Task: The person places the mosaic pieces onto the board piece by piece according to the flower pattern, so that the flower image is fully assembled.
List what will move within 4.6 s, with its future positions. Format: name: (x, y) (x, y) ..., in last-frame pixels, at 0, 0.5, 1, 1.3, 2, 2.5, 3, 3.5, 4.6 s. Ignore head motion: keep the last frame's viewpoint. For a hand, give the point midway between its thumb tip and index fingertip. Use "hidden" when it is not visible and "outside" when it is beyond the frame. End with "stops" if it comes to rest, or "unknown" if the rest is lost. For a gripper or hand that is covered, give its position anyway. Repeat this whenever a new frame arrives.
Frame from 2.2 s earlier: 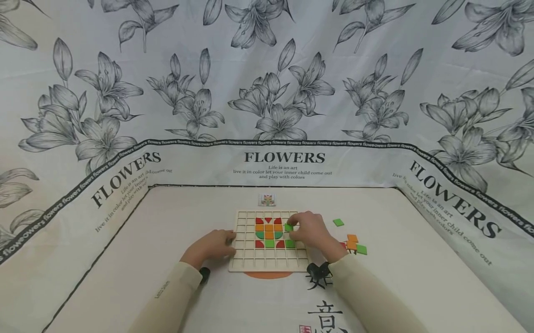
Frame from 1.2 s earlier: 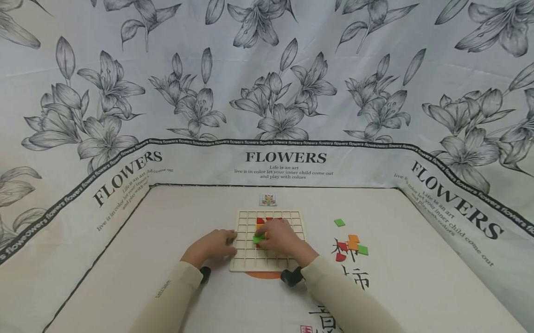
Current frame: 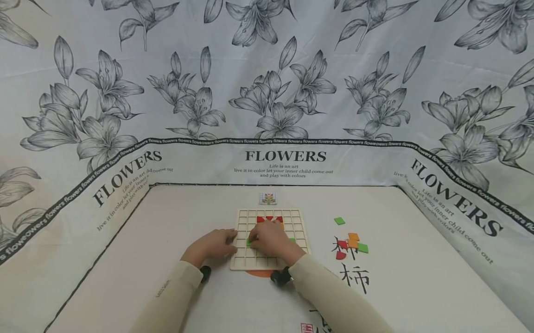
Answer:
green square tile: (340, 221) (340, 221) (340, 221) (340, 221) hidden hidden (339, 220) (338, 221) (305, 229)
right hand: (257, 243) (259, 242) (279, 235) (293, 231) (328, 226) (344, 226) (347, 222) (348, 223) (313, 230)

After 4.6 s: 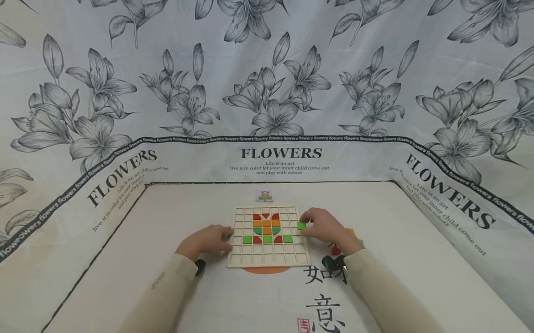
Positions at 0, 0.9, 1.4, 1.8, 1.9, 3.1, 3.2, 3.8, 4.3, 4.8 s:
green square tile: (301, 226) (274, 245) (267, 250) stops
right hand: (309, 227) (280, 247) (276, 251) (276, 249) (276, 249) (282, 248) (287, 246) (331, 234) (350, 236) (354, 240)

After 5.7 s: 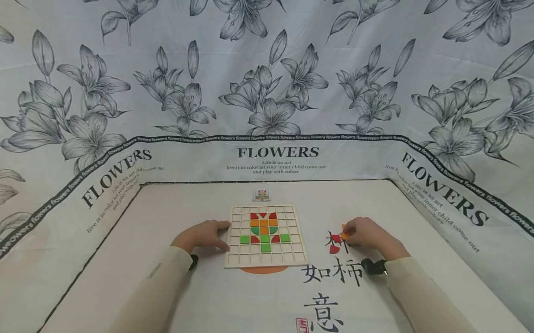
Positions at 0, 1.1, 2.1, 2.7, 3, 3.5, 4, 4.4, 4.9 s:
orange square tile: (345, 236) (314, 233) (280, 249) stops
right hand: (353, 238) (319, 234) (286, 249) (282, 251) (282, 248) (282, 247) (298, 237) (319, 228) (339, 223)

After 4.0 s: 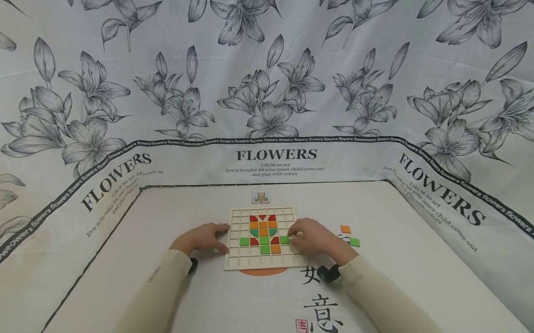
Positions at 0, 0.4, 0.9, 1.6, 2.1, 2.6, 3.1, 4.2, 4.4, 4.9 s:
orange square tile: (345, 228) hidden hidden (345, 229) (345, 229) (339, 229) (323, 228) (287, 237) (281, 239) (264, 244)
right hand: (297, 238) (317, 229) (337, 224) (352, 229) (354, 231) (347, 230) (330, 228) (294, 237) (288, 239) (271, 245)

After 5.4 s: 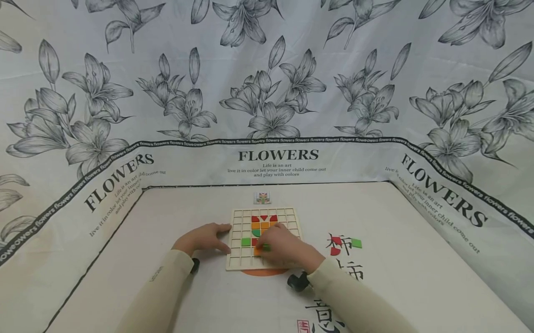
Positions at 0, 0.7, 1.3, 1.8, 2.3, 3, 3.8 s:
right hand: (265, 253) (263, 253) (263, 253) (272, 250) (295, 240) (331, 231) (342, 239)

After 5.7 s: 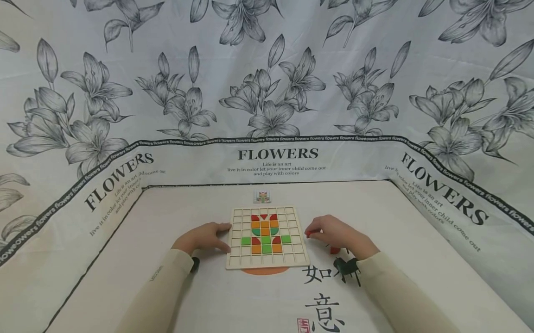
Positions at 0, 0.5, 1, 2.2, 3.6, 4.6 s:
red quarter-circle tile: (309, 234) (297, 240) (289, 245) stops
right hand: (315, 236) (302, 238) (297, 243) (295, 247) (340, 250) (338, 250)

